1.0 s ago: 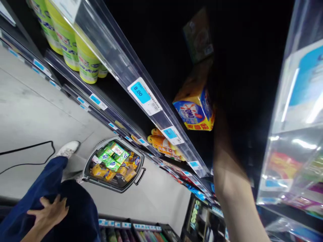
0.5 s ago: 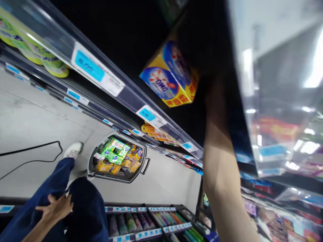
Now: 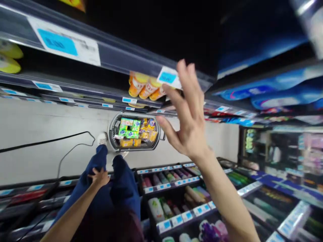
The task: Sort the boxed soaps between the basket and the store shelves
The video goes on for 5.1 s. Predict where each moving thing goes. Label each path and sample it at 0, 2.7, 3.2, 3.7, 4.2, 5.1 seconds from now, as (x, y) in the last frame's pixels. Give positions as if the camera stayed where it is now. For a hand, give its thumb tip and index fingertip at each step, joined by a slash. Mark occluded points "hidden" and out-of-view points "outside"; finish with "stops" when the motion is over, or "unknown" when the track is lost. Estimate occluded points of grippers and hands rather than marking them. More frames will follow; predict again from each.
green laundry soap pack: (132, 134) hidden (147, 173) (161, 183) (149, 196) (140, 214)

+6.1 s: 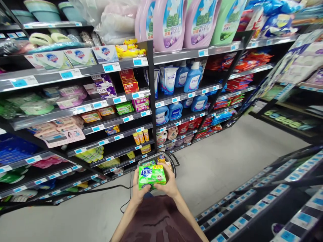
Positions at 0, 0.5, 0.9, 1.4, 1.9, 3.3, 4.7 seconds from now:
green laundry soap pack: (152, 175) (152, 175) (151, 175) (151, 182) (158, 178) (163, 174) (157, 170)
left hand: (148, 185)/(142, 168) (150, 184)/(142, 168) (151, 185)/(142, 168) (153, 191)/(151, 170) (159, 188)/(153, 166) (157, 188)/(149, 167) (157, 183)/(155, 171)
right hand: (154, 185)/(157, 164) (154, 185)/(158, 163) (153, 187)/(157, 164) (154, 190)/(153, 169) (155, 189)/(158, 168) (158, 186)/(158, 173) (154, 178)/(161, 161)

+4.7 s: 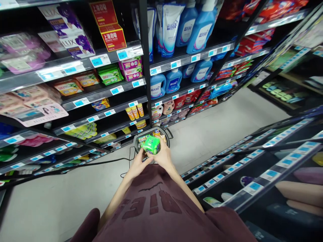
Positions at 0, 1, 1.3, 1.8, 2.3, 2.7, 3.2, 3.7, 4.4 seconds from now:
green laundry soap pack: (151, 145) (139, 154) (139, 153) (139, 154) (140, 154) (140, 150) (138, 154) (138, 155) (135, 158)
left hand: (152, 157)/(150, 145) (132, 155)/(129, 149) (133, 154)/(129, 148) (133, 160)/(127, 147) (136, 159)/(129, 146) (138, 157)/(129, 142) (133, 158)/(126, 144) (133, 162)/(123, 145) (128, 161)/(124, 145)
right hand: (148, 152)/(155, 136) (142, 162)/(142, 143) (142, 163)/(142, 143) (144, 166)/(144, 146) (143, 165)/(145, 148) (144, 160)/(147, 144) (146, 162)/(145, 142) (144, 167)/(144, 146) (144, 164)/(142, 157)

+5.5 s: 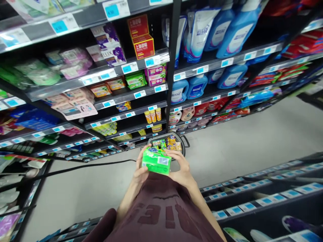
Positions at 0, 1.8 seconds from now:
green laundry soap pack: (156, 161) (125, 163)
left hand: (147, 167)/(147, 147) (118, 161)/(124, 159)
right hand: (164, 168)/(167, 155) (125, 166)/(129, 157)

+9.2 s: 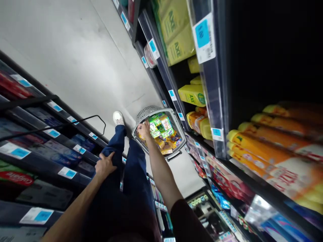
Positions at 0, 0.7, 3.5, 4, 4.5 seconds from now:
right hand: (139, 128)/(138, 128) (137, 126)/(139, 119) unknown

